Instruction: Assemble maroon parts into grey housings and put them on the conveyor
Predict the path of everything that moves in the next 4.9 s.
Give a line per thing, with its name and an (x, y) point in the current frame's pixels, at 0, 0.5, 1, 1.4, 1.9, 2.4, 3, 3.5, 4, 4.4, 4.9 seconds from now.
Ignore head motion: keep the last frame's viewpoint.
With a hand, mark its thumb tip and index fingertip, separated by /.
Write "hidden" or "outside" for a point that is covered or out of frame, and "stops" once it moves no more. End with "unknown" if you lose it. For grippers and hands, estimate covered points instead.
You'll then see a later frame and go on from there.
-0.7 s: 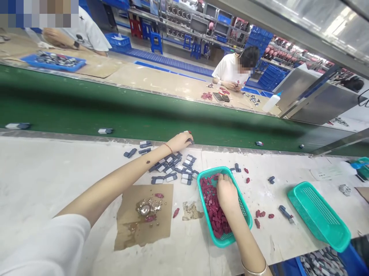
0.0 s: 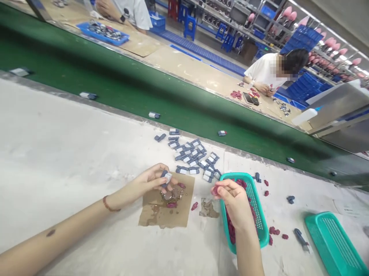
grey housing: (166, 179) (155, 171) (152, 170) (156, 178) (160, 189) (162, 190) (213, 132) (222, 138) (233, 143) stops
grey housing: (154, 115) (154, 115) (154, 115) (154, 115) (154, 115) (154, 115) (154, 115) (216, 140) (191, 144) (171, 147) (148, 151)
grey housing: (88, 96) (88, 96) (88, 96) (88, 96) (88, 96) (88, 96) (88, 96) (88, 96) (179, 124) (177, 123) (159, 141)
maroon plastic part: (215, 190) (197, 188) (182, 185) (171, 184) (168, 185) (169, 190) (221, 133) (224, 137) (227, 141) stops
left hand: (171, 177)/(169, 175) (161, 176)/(165, 178) (159, 177)/(159, 172) (161, 184)/(163, 183) (163, 193)/(169, 191) (165, 193)/(170, 193) (201, 131)/(200, 128) (211, 130)/(212, 128) (180, 125)/(173, 123) (179, 127)/(172, 126) (169, 145)/(165, 148)
right hand: (215, 187)/(215, 187) (168, 188)/(169, 199) (166, 191)/(165, 200) (177, 180)/(178, 187) (170, 185)/(169, 190) (167, 189)/(169, 192) (189, 195)/(186, 180) (183, 201)/(175, 192) (225, 193)/(215, 189) (242, 198)/(236, 196) (231, 196)/(230, 198)

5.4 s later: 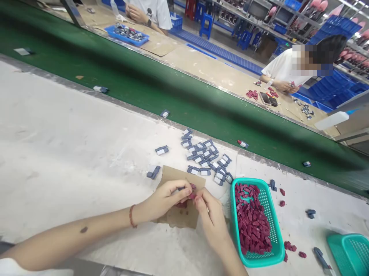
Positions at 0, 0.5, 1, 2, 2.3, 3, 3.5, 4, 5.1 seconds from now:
grey housing: (180, 189) (166, 138) (165, 137) stops
grey housing: (165, 114) (165, 114) (176, 117) (164, 179) (165, 181) (168, 187) (171, 191) (192, 187) (219, 130)
maroon plastic part: (194, 196) (186, 183) (184, 184) (181, 185) (183, 185) (175, 188) (176, 191) (198, 188) (224, 130)
left hand: (194, 189)/(187, 202) (174, 134)/(173, 138) (179, 119)/(175, 116) (171, 178)/(171, 174) (169, 188)/(175, 179) (176, 193)/(179, 191) (175, 197)/(173, 205) (184, 190)/(184, 195) unknown
right hand: (195, 197)/(193, 209) (190, 185)/(190, 199) (176, 191)/(180, 199) (184, 186)/(186, 198) (190, 185)/(187, 200) (184, 190)/(179, 204) (182, 191)/(177, 205) (200, 195)/(193, 204) (241, 189)/(236, 187)

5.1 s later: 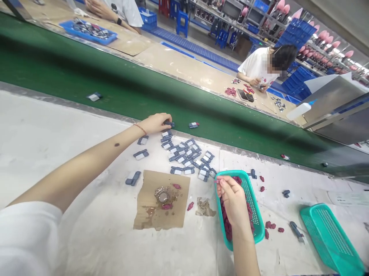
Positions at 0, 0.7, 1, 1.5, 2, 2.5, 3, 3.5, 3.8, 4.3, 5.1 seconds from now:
grey housing: hidden (139, 168) (138, 171) (146, 176) (150, 180) (152, 183) (170, 166) (201, 130) stops
grey housing: (95, 97) (95, 97) (95, 97) (95, 97) (95, 97) (95, 97) (95, 97) (176, 119) (170, 120) (167, 135) (160, 149)
maroon plastic part: (219, 181) (152, 192) (153, 191) (161, 183) (161, 181) (161, 184) (177, 168) (206, 131) stops
right hand: (219, 179)/(216, 179) (162, 193)/(159, 200) (162, 194)/(159, 202) (171, 183)/(172, 190) (171, 181)/(172, 188) (167, 188)/(167, 190) (181, 185)/(177, 182) (180, 198)/(172, 199) (233, 192)/(227, 187) (230, 190)/(224, 188) (201, 188)/(199, 186)

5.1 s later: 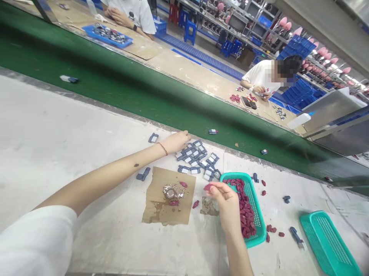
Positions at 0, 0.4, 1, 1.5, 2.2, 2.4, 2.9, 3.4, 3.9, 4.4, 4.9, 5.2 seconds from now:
grey housing: (175, 148) (173, 157) (157, 171) (159, 176) (160, 185) (161, 186) (159, 187) (160, 186) (161, 189) (164, 185) (154, 118) (160, 120)
maroon plastic part: (208, 188) (170, 190) (170, 185) (174, 181) (173, 183) (171, 185) (166, 186) (167, 187) (169, 189) (172, 184) (162, 120) (167, 121)
left hand: (186, 144)/(190, 144) (175, 152)/(181, 151) (163, 176)/(162, 171) (160, 180)/(165, 180) (164, 190)/(164, 194) (163, 185)/(162, 197) (163, 183)/(160, 190) (165, 189)/(161, 191) (168, 194)/(162, 194) (166, 189)/(163, 185) (158, 121)/(157, 117) (171, 120)/(173, 116)
right hand: (210, 186)/(207, 185) (175, 192)/(167, 192) (175, 190)/(168, 189) (180, 186)/(173, 185) (178, 186)/(175, 185) (176, 188)/(174, 188) (173, 192)/(167, 192) (172, 193)/(166, 191) (170, 194)/(167, 194) (203, 190)/(197, 186) (229, 187)/(225, 187) (232, 188)/(229, 187)

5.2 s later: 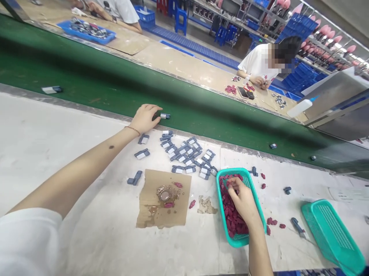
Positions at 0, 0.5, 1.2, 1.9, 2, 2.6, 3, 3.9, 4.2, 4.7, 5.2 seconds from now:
grey housing: (156, 122) (185, 129) (229, 141) stops
grey housing: (165, 116) (170, 115) (146, 179) (147, 179) (147, 180) (150, 191) (150, 192) (154, 193) (164, 151) (185, 125) (185, 125)
grey housing: (52, 90) (52, 90) (52, 90) (52, 90) (52, 90) (52, 90) (52, 90) (52, 90) (52, 90) (167, 120) (160, 130)
maroon plastic part: (154, 120) (164, 122) (179, 125) stops
maroon plastic part: (229, 184) (207, 190) (151, 190) (157, 181) (157, 180) (150, 181) (150, 185) (160, 188) (172, 151) (189, 125) (189, 125)
maroon plastic part: hidden hidden hidden hidden hidden hidden hidden hidden hidden (226, 181) (195, 188)
left hand: (161, 118)/(163, 113) (175, 119)/(176, 116) (155, 182)/(152, 177) (153, 182)/(157, 183) (153, 184)/(157, 186) (158, 195)/(160, 197) (157, 197)/(160, 199) (158, 198)/(161, 198) (167, 155)/(166, 153) (173, 123)/(172, 119) (158, 127)/(161, 127)
right hand: (229, 185)/(225, 185) (209, 189)/(207, 191) (163, 190)/(161, 199) (170, 185)/(166, 191) (170, 185)/(167, 190) (166, 185)/(165, 191) (162, 186)/(163, 193) (167, 192)/(165, 201) (222, 183)/(221, 180) (227, 182)/(223, 176) (197, 185)/(197, 191)

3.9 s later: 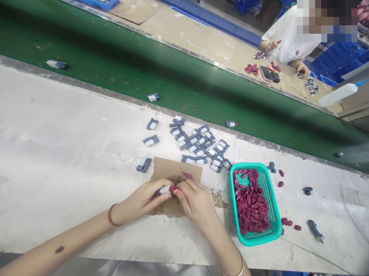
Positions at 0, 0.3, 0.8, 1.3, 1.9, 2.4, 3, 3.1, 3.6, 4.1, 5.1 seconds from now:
grey housing: (165, 190) (177, 142) (203, 111) stops
grey housing: (153, 97) (153, 97) (180, 105) (171, 115) (155, 160) (152, 162) (158, 167) (160, 170) (163, 178) (163, 180) (165, 99)
maroon plastic part: (172, 189) (186, 144) (209, 110) stops
maroon plastic part: hidden hidden (244, 179) (210, 186) (172, 186) (174, 184) (181, 179) (182, 178) (178, 179) (179, 182) hidden
left hand: (169, 191)/(171, 190) (179, 146)/(178, 143) (186, 109)/(185, 104) (169, 112)/(172, 113) (171, 164)/(172, 155) (171, 166)/(173, 161) (170, 171)/(177, 169) (172, 175)/(179, 172) (175, 183)/(180, 182) (174, 183)/(174, 189) (172, 99)/(170, 99)
right hand: (178, 187)/(176, 196) (240, 181)/(238, 177) (245, 180)/(241, 173) (213, 183)/(212, 190) (174, 184)/(173, 193) (177, 181)/(175, 190) (183, 176)/(184, 182) (185, 174)/(187, 180) (182, 176)/(184, 181) (181, 180)/(177, 187) (176, 202)/(166, 207)

